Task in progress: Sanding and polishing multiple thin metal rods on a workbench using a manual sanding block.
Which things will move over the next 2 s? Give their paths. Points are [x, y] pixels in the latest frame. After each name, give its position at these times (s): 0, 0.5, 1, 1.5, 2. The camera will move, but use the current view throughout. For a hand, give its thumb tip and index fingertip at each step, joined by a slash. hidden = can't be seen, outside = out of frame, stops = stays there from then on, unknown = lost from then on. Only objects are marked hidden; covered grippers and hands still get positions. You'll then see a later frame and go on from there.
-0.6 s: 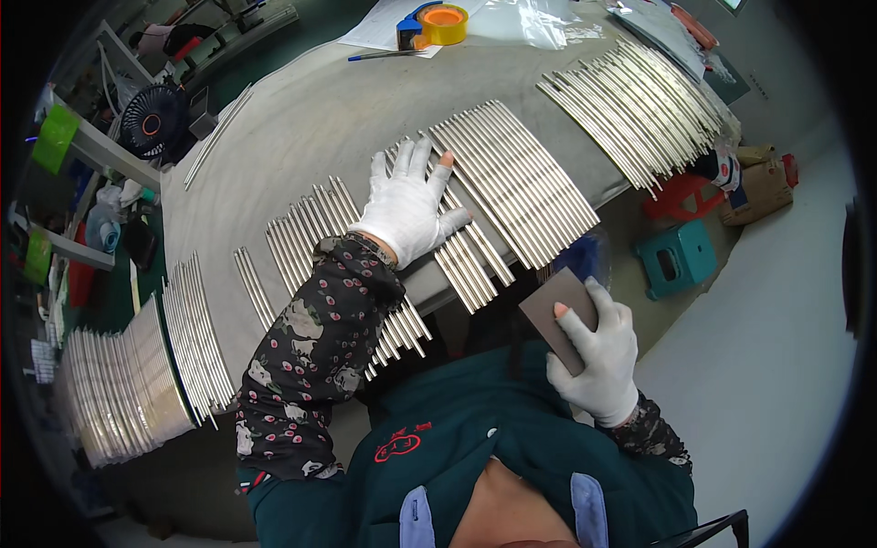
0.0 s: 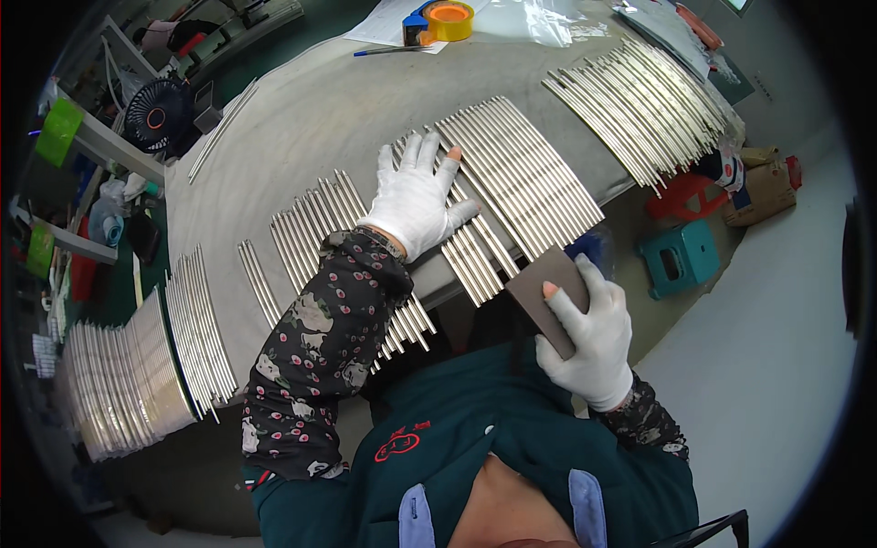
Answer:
brown sanding block: [552, 299] [541, 315] [556, 301] [535, 294] [557, 307]
left hand: [471, 204]/[447, 148] [484, 190]/[466, 129] [468, 219]/[445, 156] unknown
right hand: [546, 337]/[545, 289] [532, 350]/[538, 303] [545, 338]/[557, 288] [529, 328]/[530, 281] [548, 345]/[553, 298]

